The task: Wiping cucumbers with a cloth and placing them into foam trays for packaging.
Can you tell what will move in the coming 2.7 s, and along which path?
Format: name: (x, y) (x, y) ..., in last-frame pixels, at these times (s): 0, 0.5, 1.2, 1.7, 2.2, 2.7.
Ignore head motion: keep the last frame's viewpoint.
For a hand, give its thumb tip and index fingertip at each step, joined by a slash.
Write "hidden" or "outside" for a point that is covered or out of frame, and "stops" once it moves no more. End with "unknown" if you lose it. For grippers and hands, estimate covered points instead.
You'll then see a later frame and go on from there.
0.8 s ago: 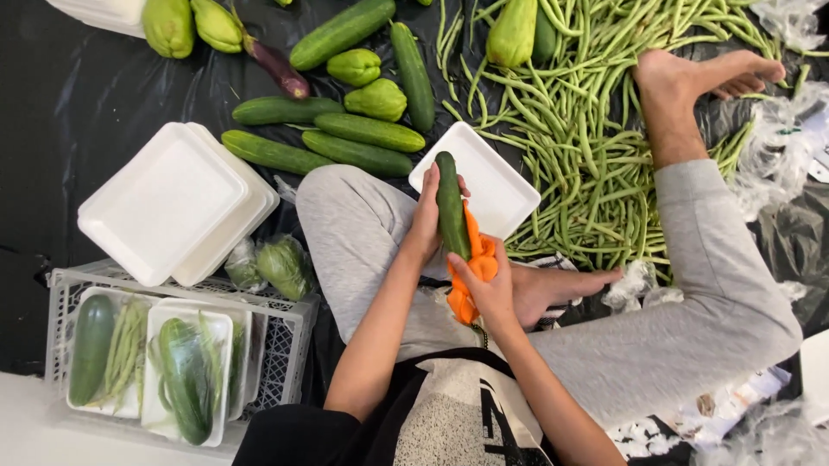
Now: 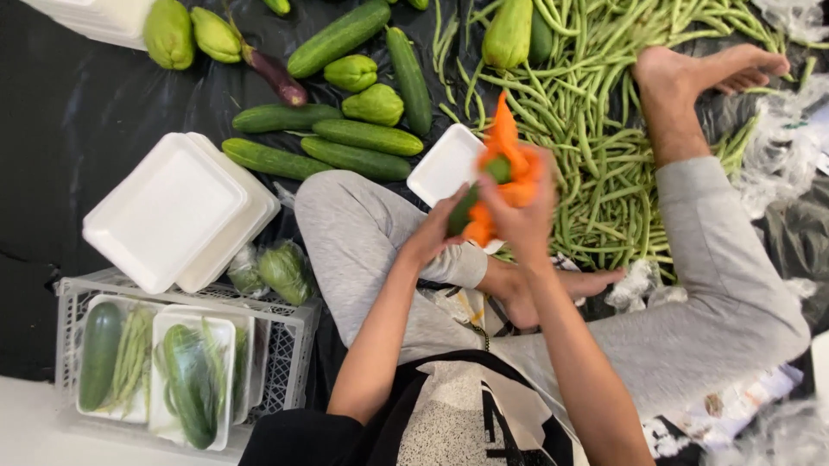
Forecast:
green cucumber: (477, 197) (430, 199) (461, 156) (449, 171) (512, 225) (499, 193)
orange cloth: (508, 168) (437, 235) (485, 257) (502, 308) stops
left hand: (457, 187)/(471, 209) (434, 196)/(448, 199) (423, 173)/(483, 187) (419, 182)/(463, 205) (484, 245)/(492, 244) (435, 160)/(437, 146)
right hand: (475, 181)/(506, 155) (408, 213)/(439, 194) (474, 243)/(476, 229) (487, 253)/(491, 218) (505, 229)/(525, 227) (498, 215)/(510, 199)

